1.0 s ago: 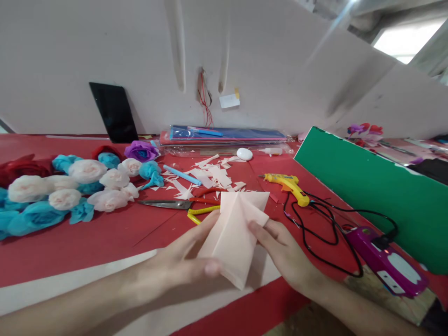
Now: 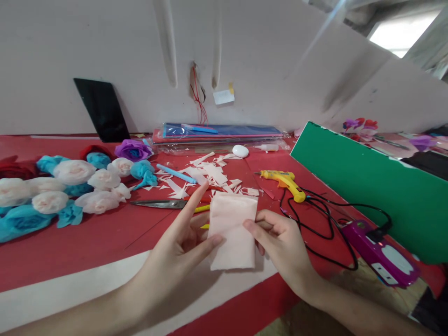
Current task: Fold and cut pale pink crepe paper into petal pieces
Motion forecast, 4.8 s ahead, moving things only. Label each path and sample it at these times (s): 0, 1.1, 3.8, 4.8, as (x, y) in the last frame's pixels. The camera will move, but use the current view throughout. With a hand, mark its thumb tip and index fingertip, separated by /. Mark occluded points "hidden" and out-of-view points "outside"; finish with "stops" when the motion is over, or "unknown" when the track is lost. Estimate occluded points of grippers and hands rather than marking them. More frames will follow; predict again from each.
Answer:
folded pale pink crepe paper: (233, 231) (232, 221) (183, 161) (193, 165)
long pale pink crepe paper strip: (112, 280) (112, 280) outside outside
left hand: (224, 230)/(205, 180) (218, 225)/(222, 206) (143, 324)/(168, 294) unknown
right hand: (244, 222)/(248, 235) (255, 212)/(264, 198) (178, 171)/(180, 163) (257, 267)/(259, 280)

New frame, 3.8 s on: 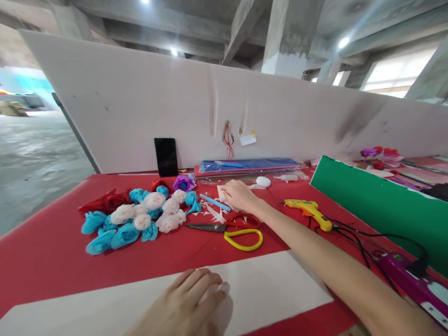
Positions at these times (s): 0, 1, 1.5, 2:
folded pale pink crepe paper: (223, 192) (233, 195) stops
long pale pink crepe paper strip: (150, 301) outside (171, 301) outside
right hand: (218, 200)/(218, 193) (297, 277)/(300, 290) (277, 246)/(281, 256) (257, 284)/(259, 298)

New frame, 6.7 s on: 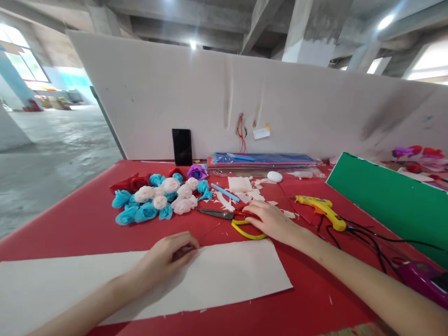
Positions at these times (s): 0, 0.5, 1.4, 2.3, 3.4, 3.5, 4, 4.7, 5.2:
long pale pink crepe paper strip: (143, 297) (142, 298) (139, 265) (117, 269) (147, 265) (147, 264) (156, 260) (155, 262) (150, 263)
scissors with red and yellow handles: (233, 217) (240, 212) (286, 217) (288, 236) (297, 266) (297, 268) (293, 272) stops
left hand: (196, 248)/(195, 258) (197, 249)/(196, 259) (228, 251)/(229, 254) (230, 245)/(231, 250) (250, 237)/(245, 246) stops
right hand: (251, 217)/(243, 216) (255, 219)/(238, 208) (285, 222)/(279, 220) (302, 245)/(283, 228) (317, 264)/(283, 248) (317, 265)/(283, 248) (310, 267)/(281, 253) (319, 269)/(293, 264) (319, 271)/(286, 250)

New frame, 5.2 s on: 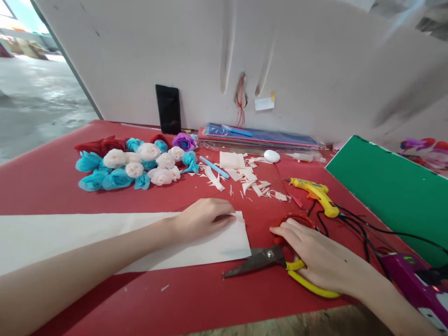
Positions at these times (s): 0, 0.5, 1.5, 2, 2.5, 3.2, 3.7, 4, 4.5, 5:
long pale pink crepe paper strip: (112, 235) (109, 233) (104, 232) (114, 229) (103, 232) (112, 242) (119, 233) (119, 233) (128, 253) (122, 248)
scissors with red and yellow handles: (277, 255) (267, 251) (277, 256) (290, 245) (290, 244) (290, 244) (288, 244) (288, 243) (288, 243) (285, 236)
left hand: (232, 215)/(230, 223) (231, 216)/(232, 221) (233, 216)/(232, 221) (231, 230)/(232, 233) (226, 271)/(243, 237) (223, 217)/(232, 208) (208, 251)/(236, 248) (213, 248)/(228, 265) (209, 220)/(218, 216) (214, 212)/(212, 213)
right hand: (302, 256)/(271, 232) (291, 253)/(263, 229) (309, 255)/(271, 236) (327, 245)/(284, 229) (326, 244)/(284, 228) (324, 240)/(283, 227) (323, 242)/(282, 228) (321, 242)/(282, 227) (319, 241)/(282, 228) (316, 236)/(281, 220)

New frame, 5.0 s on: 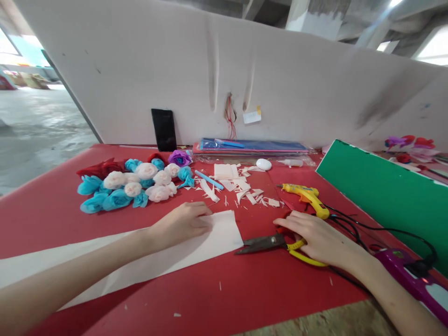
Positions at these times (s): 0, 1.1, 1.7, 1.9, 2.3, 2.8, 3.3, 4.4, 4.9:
long pale pink crepe paper strip: (122, 266) (113, 255) (106, 253) (102, 252) (105, 251) (103, 253) (103, 253) (92, 255) (90, 253)
scissors with red and yellow handles: (280, 241) (263, 243) (247, 247) (247, 247) (247, 243) (247, 246) (248, 248) (245, 245) (239, 249)
left hand: (210, 223)/(208, 225) (213, 230)/(218, 213) (214, 224)/(218, 214) (213, 223)/(219, 213) (204, 217)/(213, 217) (210, 224)/(213, 227) stops
right hand: (308, 238)/(275, 226) (290, 242)/(259, 224) (272, 245)/(241, 229) (271, 244)/(241, 230) (272, 238)/(241, 225) (270, 239)/(241, 228) (272, 239)/(242, 233) (267, 244)/(237, 224) (262, 243)/(233, 230)

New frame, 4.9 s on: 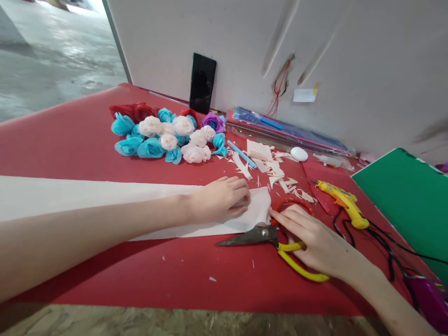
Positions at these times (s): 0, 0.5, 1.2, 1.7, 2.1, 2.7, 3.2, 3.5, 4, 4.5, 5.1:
long pale pink crepe paper strip: (130, 198) (129, 198) (129, 199) (128, 198) (136, 196) (153, 193) (157, 221) stops
scissors with red and yellow handles: (272, 234) (274, 238) (265, 232) (266, 238) (273, 241) (290, 239) (289, 238) (287, 232) (282, 231) (283, 232) (286, 236)
left hand: (245, 206)/(245, 204) (246, 206)/(245, 204) (247, 206)/(246, 203) (246, 207)/(245, 203) (248, 205)/(247, 203) (263, 205)/(263, 203) (241, 205)/(246, 202) (242, 205)/(248, 201) (250, 210)/(254, 203) stops
right hand: (300, 237)/(268, 214) (305, 244)/(272, 217) (293, 238)/(265, 212) (293, 236)/(266, 222) (309, 246)/(273, 221) (329, 248)/(288, 232) (314, 243)/(287, 230) (310, 238)/(284, 223) (305, 238)/(276, 223) (309, 231)/(279, 224) (316, 239)/(282, 223)

